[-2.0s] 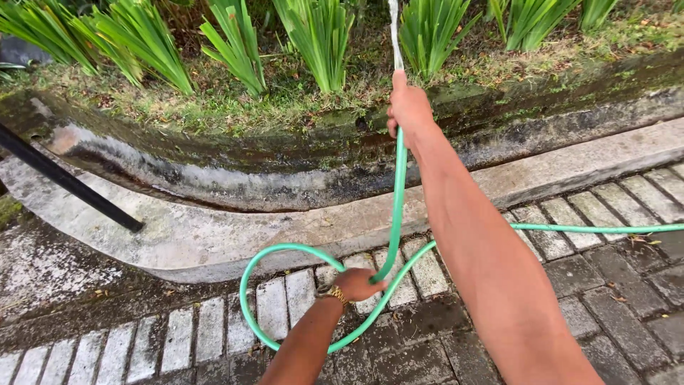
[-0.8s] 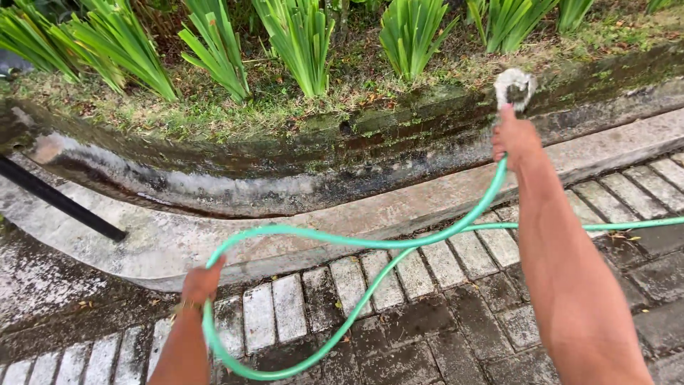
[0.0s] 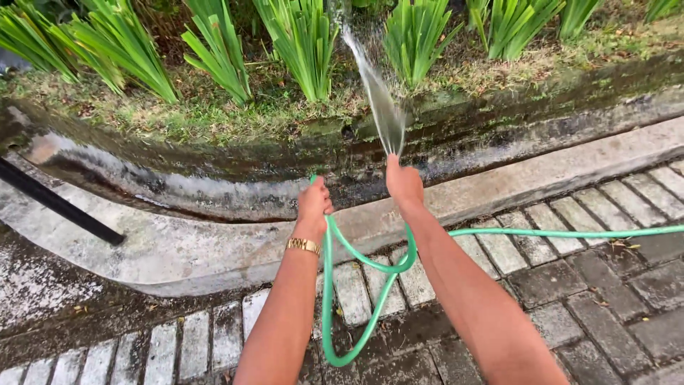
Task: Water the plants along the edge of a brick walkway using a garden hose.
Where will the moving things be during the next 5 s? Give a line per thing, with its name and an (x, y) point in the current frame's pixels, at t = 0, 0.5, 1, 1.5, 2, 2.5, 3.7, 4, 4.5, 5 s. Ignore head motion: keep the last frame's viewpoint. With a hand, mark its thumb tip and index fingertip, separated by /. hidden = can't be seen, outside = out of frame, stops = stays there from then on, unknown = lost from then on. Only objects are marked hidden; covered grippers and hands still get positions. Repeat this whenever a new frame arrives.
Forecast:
green garden hose: (387, 268) (392, 225) (373, 257) (432, 238) (483, 244) (478, 244) (460, 272) (465, 270) stops
left hand: (321, 178)/(323, 189) (339, 165)/(340, 180) (330, 160)/(328, 172) (376, 145)/(373, 159) (449, 146)/(446, 161) (444, 147)/(440, 162) (432, 162)/(427, 176) stops
right hand: (393, 155)/(400, 177) (403, 139)/(397, 157) (395, 143)/(397, 169) (494, 138)/(478, 165) (531, 138)/(513, 164) (527, 139)/(509, 167) (507, 165)/(501, 190) (519, 167)/(507, 190) (543, 168)/(521, 188) (531, 163)/(506, 185)

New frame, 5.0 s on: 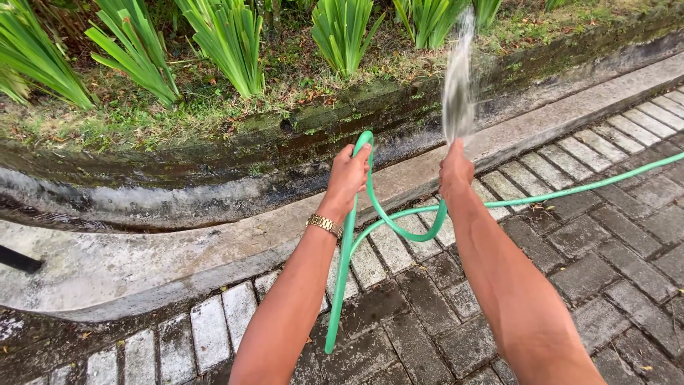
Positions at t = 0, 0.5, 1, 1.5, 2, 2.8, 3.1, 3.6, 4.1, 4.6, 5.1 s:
green garden hose: (413, 237) (336, 215) (301, 215) (326, 208) (336, 208) (303, 211) (292, 213) (294, 219) (306, 225) (311, 226) (322, 210)
left hand: (369, 146)/(370, 159) (268, 135)/(270, 151) (219, 143)/(222, 160) (255, 140)/(257, 155) (262, 144)/(263, 157) (218, 148)/(219, 163) (197, 151)/(199, 167) (184, 163)/(187, 179) (194, 163)/(198, 180) (203, 161)/(207, 177) (224, 150)/(227, 166)
right hand: (460, 140)/(442, 162) (343, 120)/(349, 144) (317, 116)/(322, 142) (342, 111)/(346, 138) (343, 117)/(348, 139) (303, 123)/(312, 146) (289, 125)/(298, 151) (283, 131)/(293, 156) (291, 138)/(296, 159) (304, 128)/(310, 154) (330, 109)/(332, 139)

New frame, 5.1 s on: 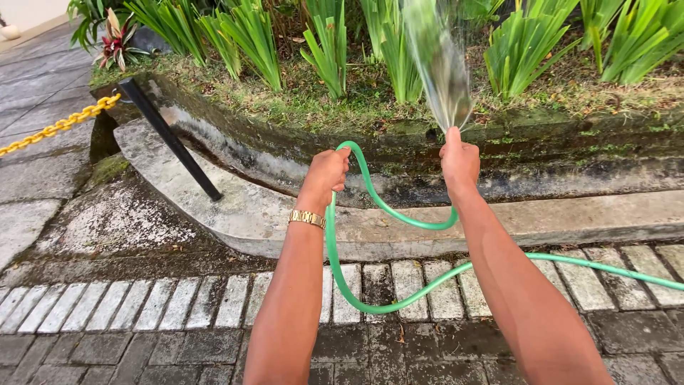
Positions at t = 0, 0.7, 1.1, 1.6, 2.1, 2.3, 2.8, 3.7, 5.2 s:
green garden hose: (415, 222) (449, 215) (441, 242) (442, 235) (444, 236) (445, 234) (447, 237) (438, 239) (439, 238)
left hand: (346, 148)/(344, 161) (382, 143)/(379, 156) (378, 147)/(374, 162) (377, 148)/(373, 164) (373, 149)/(370, 164) (373, 148)/(370, 162) (375, 145)/(372, 159) (364, 153)/(362, 167) (366, 153)/(364, 167)
right hand: (451, 130)/(443, 158) (483, 115)/(473, 146) (460, 134)/(457, 163) (448, 143)/(452, 170) (469, 135)/(466, 165) (476, 132)/(468, 164) (482, 134)/(474, 161) (443, 153)/(446, 179) (446, 157)/(447, 179)

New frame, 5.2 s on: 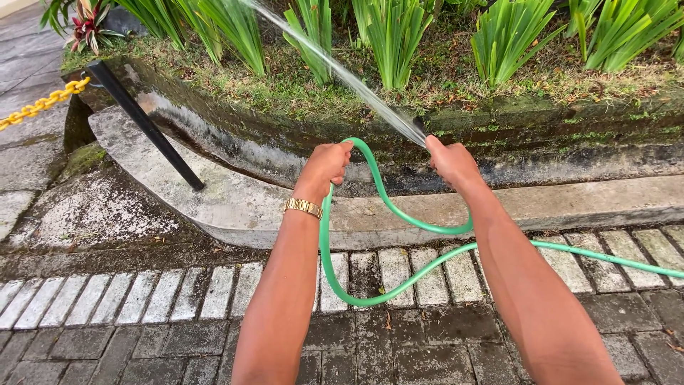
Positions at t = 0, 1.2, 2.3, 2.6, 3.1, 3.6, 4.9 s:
green garden hose: (423, 226) (356, 259) (358, 260) (360, 259) (381, 252) (397, 256) (357, 216)
left hand: (349, 141)/(348, 156) (304, 141)/(304, 155) (309, 146)/(308, 160) (310, 147)/(310, 161) (319, 151)/(317, 164) (331, 157)/(327, 171) (285, 139)/(289, 159)
right hand: (429, 145)/(431, 167) (350, 164)/(355, 188) (352, 166)/(355, 189) (354, 170)/(357, 187) (382, 165)/(384, 191) (388, 175)/(398, 200) (359, 149)/(368, 171)

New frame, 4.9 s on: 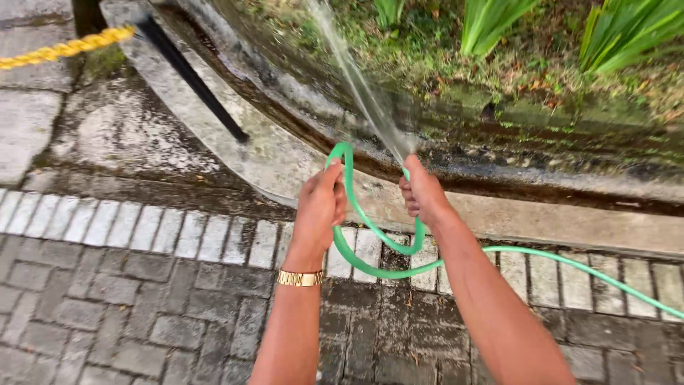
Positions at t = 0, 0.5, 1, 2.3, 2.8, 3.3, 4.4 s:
green garden hose: (395, 246) (375, 238) (288, 162) outside outside outside outside
left hand: (333, 161)/(335, 182) (262, 125)/(264, 162) outside/(172, 40) outside outside outside outside
right hand: (407, 159)/(412, 186) (405, 117)/(400, 156) (363, 27)/(352, 74) outside outside outside outside

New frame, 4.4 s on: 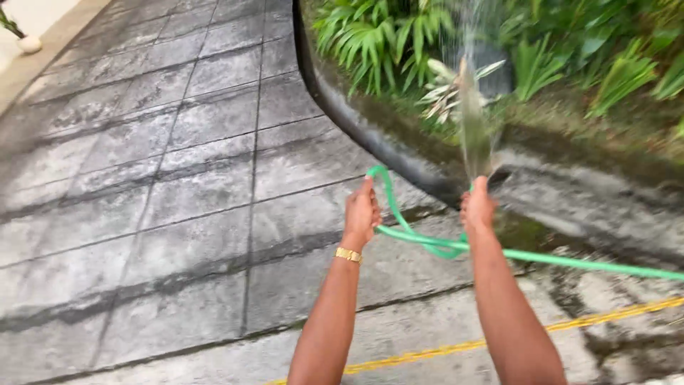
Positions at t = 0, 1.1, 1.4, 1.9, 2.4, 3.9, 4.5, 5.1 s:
green garden hose: (427, 243) (453, 238) (488, 254) (494, 276) (473, 288) (439, 229) (458, 225) (458, 214)
left hand: (366, 177)/(368, 199) (384, 126)/(377, 149) (421, 133)/(412, 157) (443, 140)/(432, 161) (466, 135)/(454, 153) (437, 113)/(427, 127) (442, 111)/(433, 126) (424, 107)/(416, 123)
right hand: (479, 181)/(466, 203) (550, 196)/(529, 215) (586, 220)/(565, 240) (615, 245)/(593, 266) (602, 290)/(568, 303) (544, 219)/(519, 236) (544, 198)/(527, 216) (525, 178)/(517, 199)

